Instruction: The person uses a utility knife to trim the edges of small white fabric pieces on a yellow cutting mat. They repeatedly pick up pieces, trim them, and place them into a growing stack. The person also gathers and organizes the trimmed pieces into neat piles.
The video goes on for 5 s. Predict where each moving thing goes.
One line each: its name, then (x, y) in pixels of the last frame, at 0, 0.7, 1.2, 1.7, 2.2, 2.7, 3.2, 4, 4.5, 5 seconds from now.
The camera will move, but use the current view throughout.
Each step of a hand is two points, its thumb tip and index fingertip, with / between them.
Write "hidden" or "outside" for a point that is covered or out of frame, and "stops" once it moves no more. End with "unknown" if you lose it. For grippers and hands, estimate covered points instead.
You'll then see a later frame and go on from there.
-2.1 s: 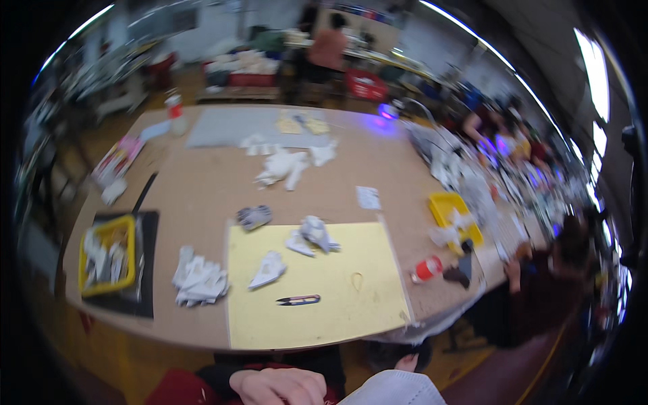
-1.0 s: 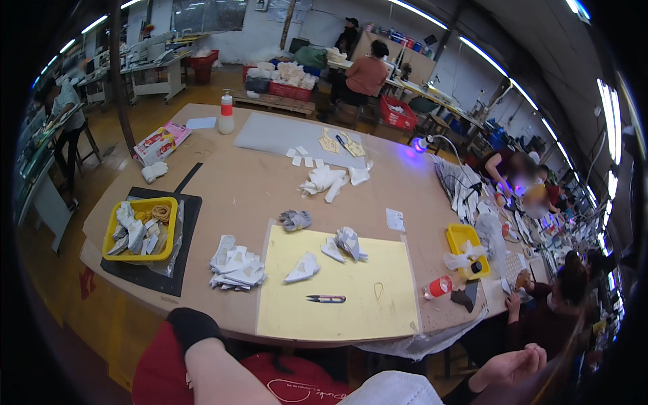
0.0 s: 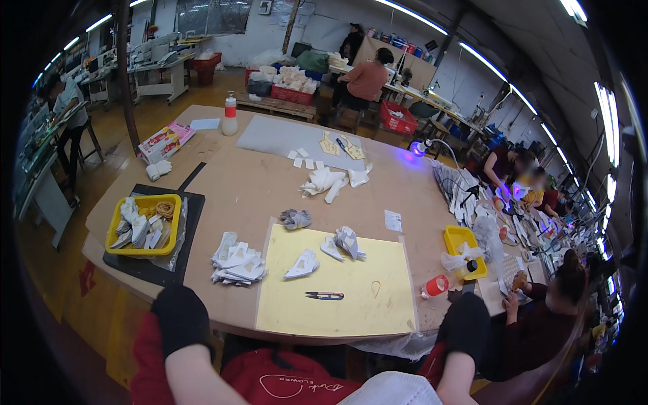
black thread snips: (324, 295) (324, 295) (313, 293) (316, 290) (337, 280) (323, 300) (321, 294) (321, 292) (295, 298) (312, 310)
white fabric piece with cutout: (303, 264) (303, 264) (303, 264) (305, 268) (305, 266) (311, 286) (312, 275) (318, 272) (309, 271) (245, 250)
left hand: outside (296, 373)/(294, 372) (311, 341)/(314, 341) (298, 279)/(292, 273) (297, 284)/(292, 273) (303, 297)/(301, 295) (308, 297)/(305, 292) (309, 291)/(308, 288) (300, 282)/(296, 279) (244, 260)/(237, 253)
right hand: outside (314, 287)/(310, 280) (315, 300)/(310, 290) (323, 291)/(319, 288) (328, 286)/(323, 276) (315, 306)/(315, 289) (315, 301)/(316, 281) (318, 298)/(315, 287) (298, 313)/(290, 299) (307, 318)/(300, 302)

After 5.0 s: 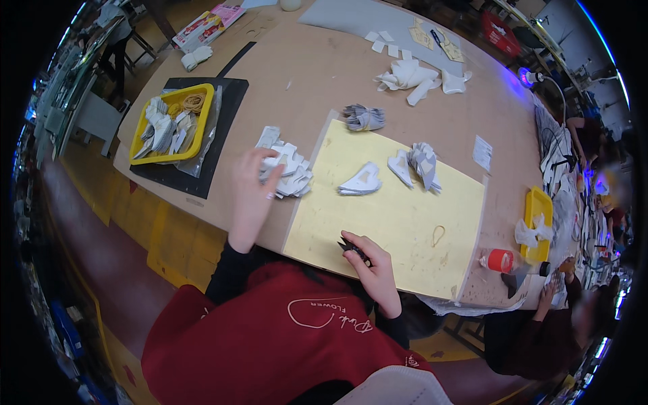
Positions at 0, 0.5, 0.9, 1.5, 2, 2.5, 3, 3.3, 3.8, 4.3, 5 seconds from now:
black thread snips: (354, 249) (365, 253) (374, 224) (375, 231) (371, 226) (350, 238) (330, 249) (349, 259) (353, 263) (377, 234) (376, 240)
white fabric piece with cutout: (362, 179) (361, 180) (374, 204) (373, 207) (381, 210) (375, 204) (354, 192) (279, 157) stops
white fabric piece with cutout: hidden hidden (355, 173) (355, 173) (355, 173) (355, 173) (355, 173) (355, 173) (357, 177) (377, 208) (374, 214)
left hand: (283, 168)/(276, 158) (346, 190)/(342, 179) (358, 219)/(362, 215) (359, 228)/(362, 219) (360, 228)/(365, 219) (358, 216)/(361, 209) (337, 198)/(334, 184) (277, 162)/(269, 146) (344, 191)/(342, 174) (361, 227)/(364, 220) (361, 235)/(362, 229)
right hand: (346, 255)/(344, 233) (355, 255)/(357, 234) (370, 231)/(376, 209) (369, 235)/(375, 213) (369, 232)/(373, 216) (368, 248)/(366, 232) (337, 257)/(327, 233) (345, 266)/(342, 243) (346, 270)/(347, 249) (372, 239)/(379, 220) (368, 241)/(376, 225)

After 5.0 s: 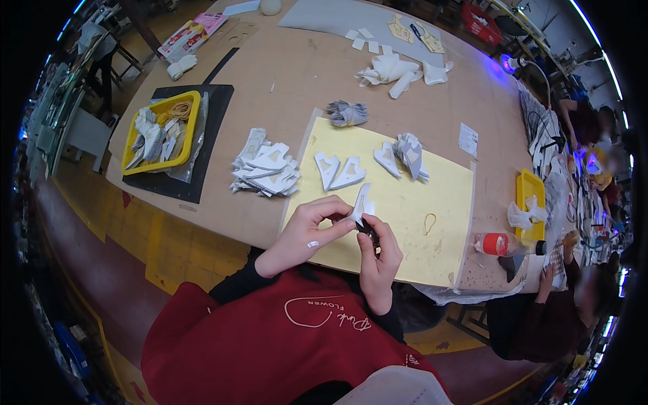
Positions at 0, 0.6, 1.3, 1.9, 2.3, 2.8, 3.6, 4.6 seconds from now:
black thread snips: (367, 231) (368, 232) (368, 230) (364, 235) (350, 244) (334, 253) (362, 243) (366, 233)
white fabric piece with cutout: (361, 205) (362, 206) (361, 206) (367, 209) (366, 201) (298, 168) (274, 160) (274, 160)
white fabric piece with cutout: (326, 167) (326, 167) (326, 167) (326, 167) (326, 167) (326, 167) (344, 177) (359, 210)
left hand: (350, 227)/(351, 221) (351, 228)/(352, 223) (350, 229)/(350, 224) (350, 224)/(356, 223) (351, 211)/(351, 208) (291, 175)/(286, 168) (337, 195)/(337, 183) (348, 232)/(354, 222)
right hand: (358, 233)/(365, 216) (359, 236)/(366, 217) (361, 234)/(367, 214) (367, 236)/(364, 217) (361, 245)/(357, 225) (331, 256)/(325, 230) (355, 249)/(353, 228) (360, 237)/(364, 215)

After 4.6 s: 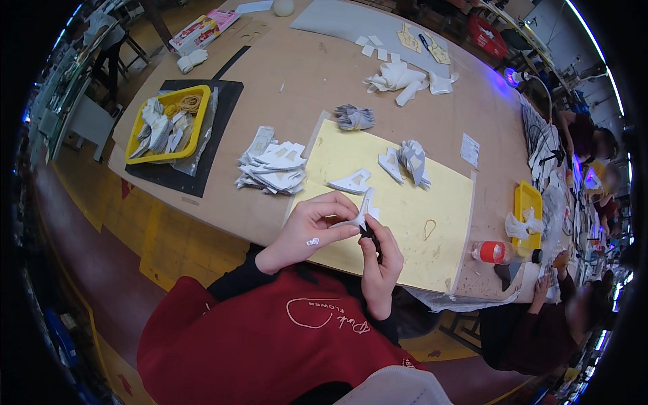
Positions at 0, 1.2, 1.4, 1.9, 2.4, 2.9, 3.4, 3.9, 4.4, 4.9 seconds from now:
black thread snips: (369, 234) (365, 232) (374, 232) (367, 230) (363, 236) (359, 241) (365, 247) (374, 230) (374, 235) (375, 237)
white fabric piece with cutout: (364, 210) (373, 215) (373, 214) (370, 209) (353, 196) (258, 140) stops
white fabric piece with cutout: (353, 181) (353, 181) (353, 181) (353, 181) (353, 181) (353, 181) (351, 191) (377, 206) stops
left hand: (352, 232)/(358, 222) (355, 233)/(360, 224) (354, 233)/(359, 224) (353, 225)/(356, 219) (341, 205)/(340, 198) (300, 170)/(293, 146) (338, 198)/(338, 190) (355, 220)/(361, 213) (357, 229)/(362, 220) (358, 230)/(364, 223)
right hand: (363, 237)/(368, 216) (361, 241)/(364, 222) (360, 242)/(362, 223) (370, 236)/(366, 217) (333, 247)/(325, 227) (351, 245)/(351, 226) (357, 252)/(358, 231) (366, 233)/(374, 214) (366, 237)/(374, 219) (368, 241)/(376, 222)

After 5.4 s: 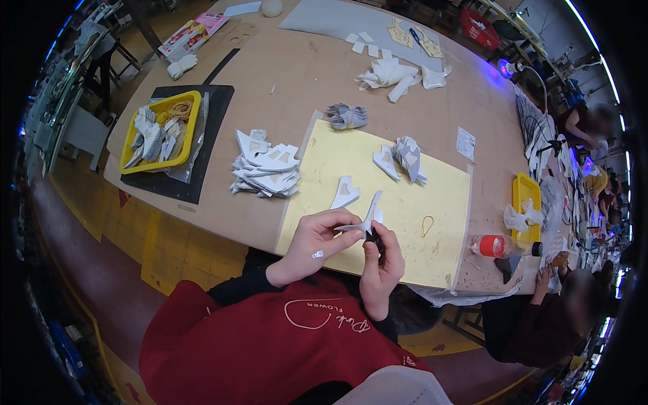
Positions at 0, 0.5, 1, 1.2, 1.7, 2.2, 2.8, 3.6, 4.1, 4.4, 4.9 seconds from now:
black thread snips: (372, 238) (369, 238) (333, 234) (344, 234) (373, 231) (368, 233) (369, 237) (375, 229) (354, 240) (328, 246) (389, 243)
white fabric piece with cutout: (371, 215) (373, 214) (366, 206) (362, 201) (362, 217) (357, 217) (355, 221) (358, 223) (357, 212) (347, 202) (277, 158)
left hand: (356, 236)/(361, 225) (355, 230)/(361, 222) (351, 213)/(352, 207) (346, 207)/(347, 199) (345, 220)/(353, 213) (348, 225)/(347, 197) (347, 229)/(339, 209) (346, 227)/(338, 206) (347, 215)/(339, 197) (333, 203)/(327, 187) (270, 172)/(267, 161)
right hand: (362, 241)/(371, 223) (371, 242)/(374, 221) (335, 250)/(329, 235) (335, 252)/(327, 231) (368, 236)/(371, 215) (361, 239)/(365, 221) (359, 240)/(365, 223) (367, 236)/(369, 223) (342, 252)/(341, 237) (332, 252)/(324, 231) (369, 248)/(372, 231)

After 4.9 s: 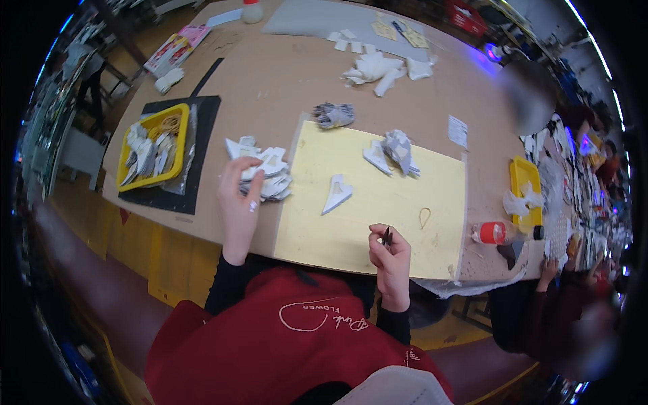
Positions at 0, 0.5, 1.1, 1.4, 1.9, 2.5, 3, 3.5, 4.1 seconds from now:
black thread snips: (387, 238) (383, 230) (369, 233) (406, 241) (405, 229) (381, 234) (379, 227) (343, 233) (391, 217)
white fabric piece with cutout: (336, 193) (357, 198) (396, 236) (410, 237) (391, 224) (381, 218) (383, 215) (383, 193) (373, 206)
left hand: (263, 176)/(259, 165) (323, 198)/(321, 184) (352, 226)/(352, 222) (366, 241)/(368, 236) (372, 231)/(370, 224) (365, 230)/(362, 222) (368, 230)/(362, 221) (362, 208)/(353, 203) (330, 208)/(325, 206)
right hand: (368, 244)/(370, 228) (368, 231)/(365, 229) (365, 231)/(367, 220) (393, 231)/(407, 216) (399, 227)/(404, 209) (376, 239)/(384, 218) (376, 236)/(378, 219) (345, 249)/(337, 231) (333, 238)/(337, 219)

